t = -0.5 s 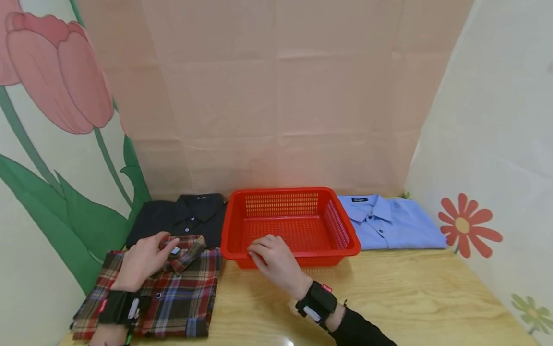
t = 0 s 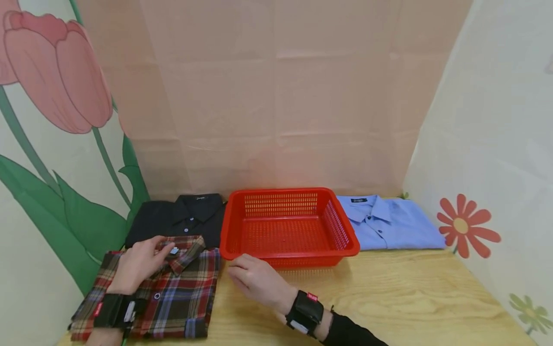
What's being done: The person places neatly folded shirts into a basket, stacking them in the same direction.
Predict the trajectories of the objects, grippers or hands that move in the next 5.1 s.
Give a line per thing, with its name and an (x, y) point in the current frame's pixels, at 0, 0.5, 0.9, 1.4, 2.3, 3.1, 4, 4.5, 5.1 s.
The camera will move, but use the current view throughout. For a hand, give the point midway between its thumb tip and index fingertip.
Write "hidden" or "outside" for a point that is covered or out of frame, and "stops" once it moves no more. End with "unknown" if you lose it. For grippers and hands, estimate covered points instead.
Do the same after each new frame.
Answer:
folded plaid shirt: (154, 290) (154, 290) (154, 290) (155, 289) (157, 288) (158, 277) (175, 243) (195, 236) (209, 229)
left hand: (186, 241) (172, 249) (147, 255) (135, 269) (124, 274) (125, 268) (146, 235) (163, 223) (177, 219)
right hand: (242, 278) (238, 290) (236, 294) (230, 293) (212, 285) (211, 275) (227, 233) (249, 222) (262, 216)

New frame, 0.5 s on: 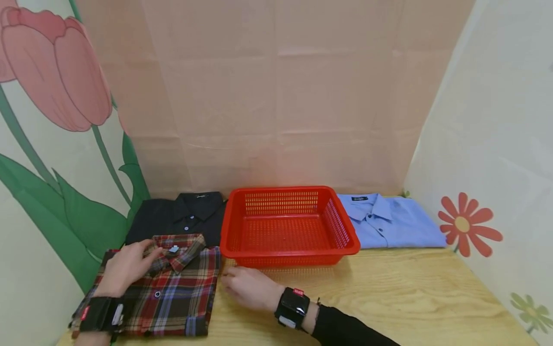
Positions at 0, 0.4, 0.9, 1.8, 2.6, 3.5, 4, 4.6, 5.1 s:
folded plaid shirt: (154, 288) (154, 288) (156, 288) (157, 287) (158, 275) (175, 242) (195, 235) (209, 228) (204, 229)
left hand: (172, 248) (147, 253) (135, 268) (124, 272) (125, 267) (146, 234) (163, 222) (177, 218) (179, 213)
right hand: (238, 288) (236, 292) (231, 292) (213, 283) (212, 273) (227, 232) (249, 220) (262, 214) (256, 221)

